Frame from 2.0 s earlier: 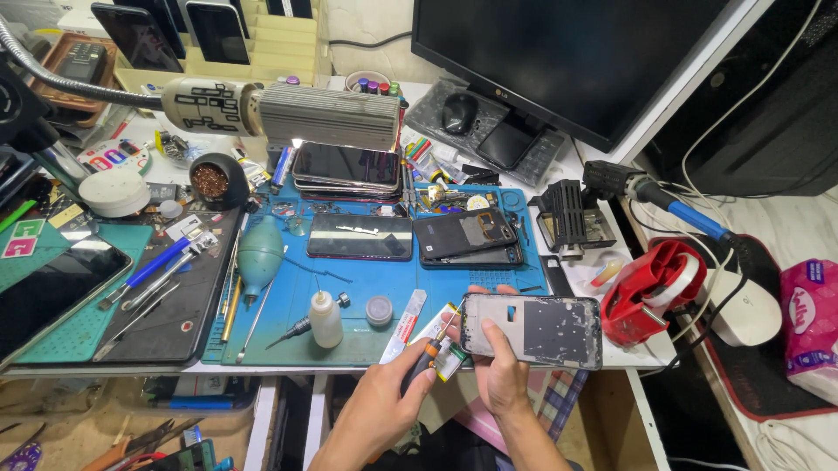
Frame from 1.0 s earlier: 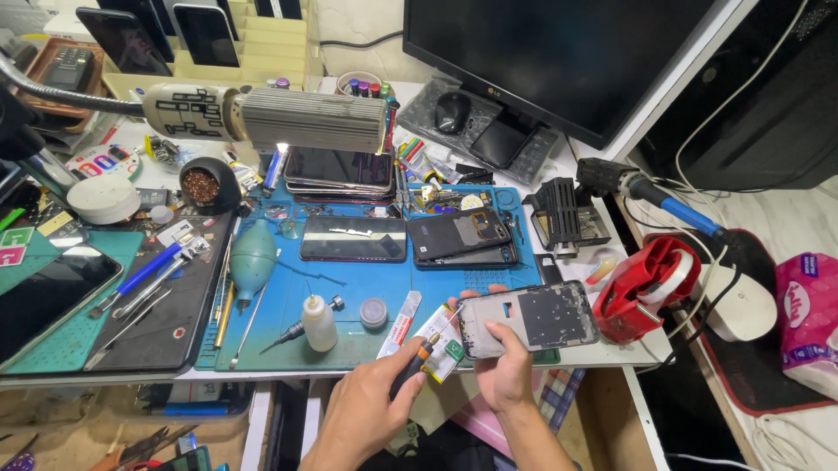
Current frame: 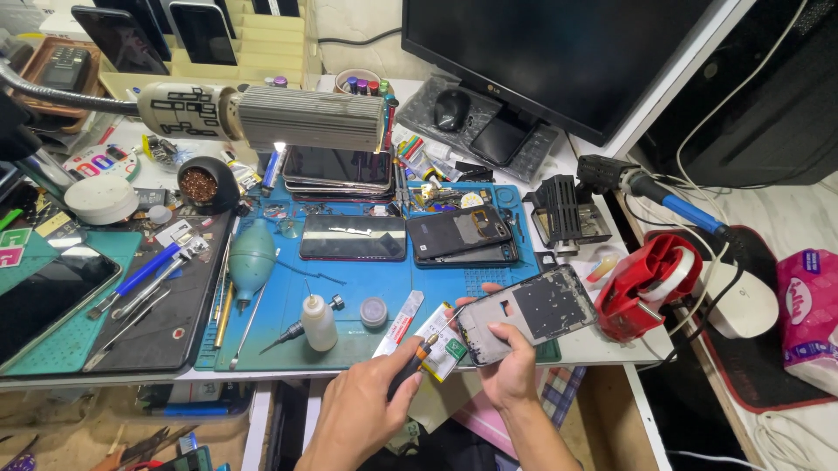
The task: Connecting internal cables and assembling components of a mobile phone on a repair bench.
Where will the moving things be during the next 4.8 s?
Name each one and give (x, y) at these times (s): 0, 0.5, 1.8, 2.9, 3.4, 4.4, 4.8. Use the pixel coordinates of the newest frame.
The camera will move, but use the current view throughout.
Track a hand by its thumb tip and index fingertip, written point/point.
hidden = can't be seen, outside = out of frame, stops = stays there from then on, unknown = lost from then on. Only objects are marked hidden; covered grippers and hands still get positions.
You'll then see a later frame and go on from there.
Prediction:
black and orange handled rotary tool: (416, 358) (401, 351) (412, 356) (422, 357) stops
left hand: (416, 379)/(421, 339) (400, 371)/(404, 324) (412, 379)/(415, 339) (423, 378)/(422, 335) (430, 382)/(433, 343) stops

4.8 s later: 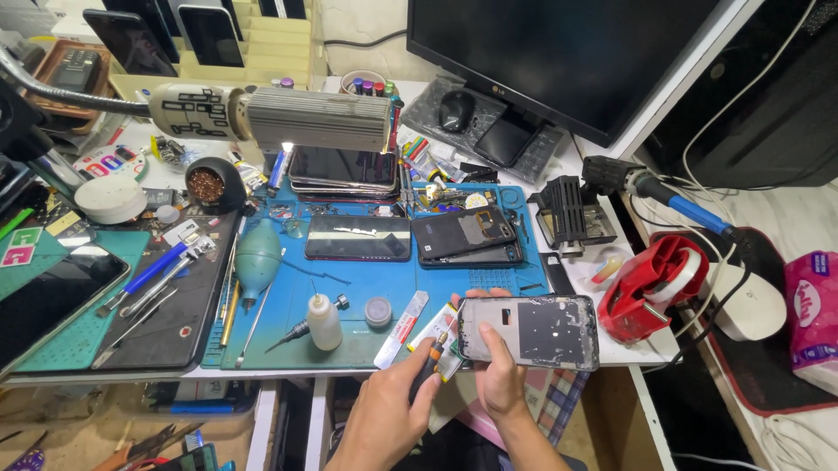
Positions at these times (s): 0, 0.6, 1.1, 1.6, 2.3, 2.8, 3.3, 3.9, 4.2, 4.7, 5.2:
gray and black phone frame: (529, 331) (530, 331) (528, 331) (533, 329) (540, 334) (538, 335) (535, 335) (531, 342) (526, 349) (521, 351) (526, 344)
left hand: (435, 379)/(434, 339) (436, 381)/(439, 342) (431, 379)/(431, 341) (428, 374)/(426, 335) (446, 389)/(444, 349) (446, 390)/(447, 350) (441, 385)/(440, 346) (447, 391)/(446, 353) (448, 390)/(448, 354) (445, 384)/(440, 346) (444, 386)/(437, 347)
right hand: (481, 323)/(490, 294) (482, 322)/(490, 294) (486, 322)/(493, 291) (488, 320)/(496, 292) (497, 318)/(508, 291) (495, 320)/(505, 293) (489, 321)/(499, 294) (489, 323)/(497, 295) (487, 324)/(486, 298) stops

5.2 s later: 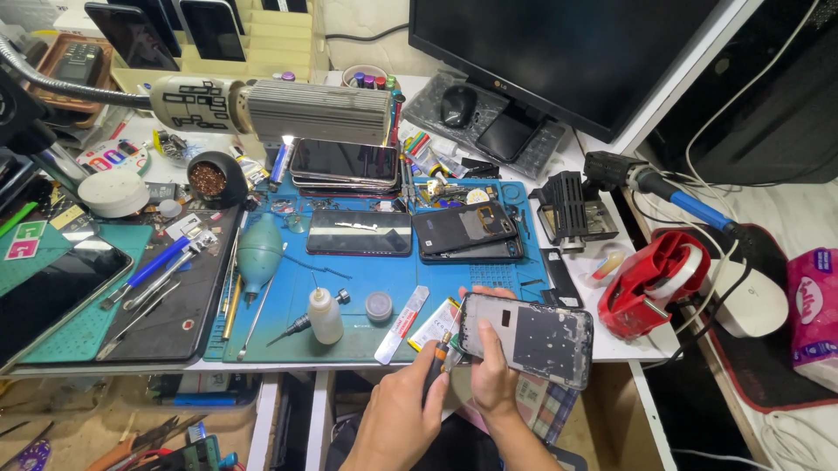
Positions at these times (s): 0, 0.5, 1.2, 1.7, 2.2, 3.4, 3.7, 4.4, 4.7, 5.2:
gray and black phone frame: (526, 339) (535, 343) (552, 341) (559, 343) (551, 340) (543, 314) (542, 313) (536, 314) stops
black and orange handled rotary tool: (437, 360) (446, 370) (450, 379) (452, 378) (448, 367) (428, 375) (429, 375) (423, 364) stops
left hand: (444, 380)/(437, 342) (452, 391)/(451, 365) (454, 398)/(453, 375) (457, 399)/(457, 367) (452, 389)/(451, 367) (422, 398)/(436, 363) (424, 399)/(436, 360) (418, 388)/(428, 349) stops
right hand: (487, 319)/(482, 293) (494, 314)/(494, 290) (509, 315)/(526, 288) (514, 315)/(533, 290) (508, 317)/(525, 289) (507, 315)/(511, 282) (507, 315)/(509, 282) (500, 318)/(499, 287) stops

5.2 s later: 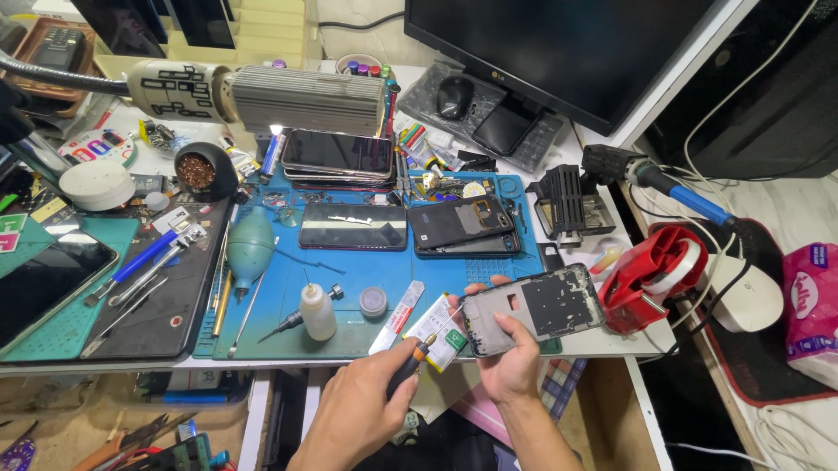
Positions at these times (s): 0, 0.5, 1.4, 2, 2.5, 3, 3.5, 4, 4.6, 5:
gray and black phone frame: (532, 310) (547, 322) (544, 328) (544, 332) (543, 332) (546, 324) (544, 323) (542, 320) (537, 318) (535, 317)
black and orange handled rotary tool: (415, 360) (432, 380) (429, 378) (439, 379) (438, 378) (427, 372) (418, 365) (421, 371) (419, 365) (416, 362)
left hand: (412, 383)/(420, 347) (433, 401)/(435, 378) (431, 398)/(435, 377) (443, 400)/(443, 381) (444, 398)/(442, 371) (423, 398)/(432, 361) (416, 389)/(422, 349) (417, 396)/(427, 353) (417, 390)/(423, 346) (415, 385)/(421, 343)
right hand: (495, 316)/(491, 282) (504, 305)/(520, 279) (502, 307)/(518, 282) (500, 309)/(518, 284) (499, 309)/(515, 284) (506, 310)/(517, 284) (504, 314)/(515, 285) (500, 315)/(507, 283) (498, 317)/(499, 285) (496, 319)/(497, 287)

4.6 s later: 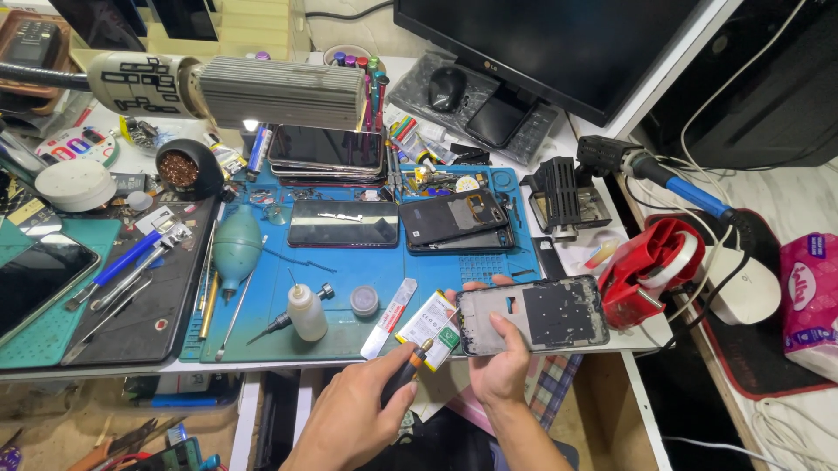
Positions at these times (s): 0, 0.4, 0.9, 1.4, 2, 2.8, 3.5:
gray and black phone frame: (532, 315) (530, 314) (533, 314) (530, 314) (519, 307) stops
black and orange handled rotary tool: (412, 365) (409, 362) (410, 364) (406, 358) (393, 346) stops
left hand: (410, 391)/(416, 346) (408, 386)/(414, 343) (409, 387)/(415, 344) (408, 381)/(414, 341) (395, 366)/(397, 313) (392, 372)/(398, 331) (395, 368)/(399, 326)
right hand: (493, 315)/(493, 283) (490, 317)/(491, 284) (491, 313)/(493, 282) (489, 316)/(488, 283) (489, 314)/(480, 283) (494, 311)/(474, 280) (490, 311)/(471, 279)

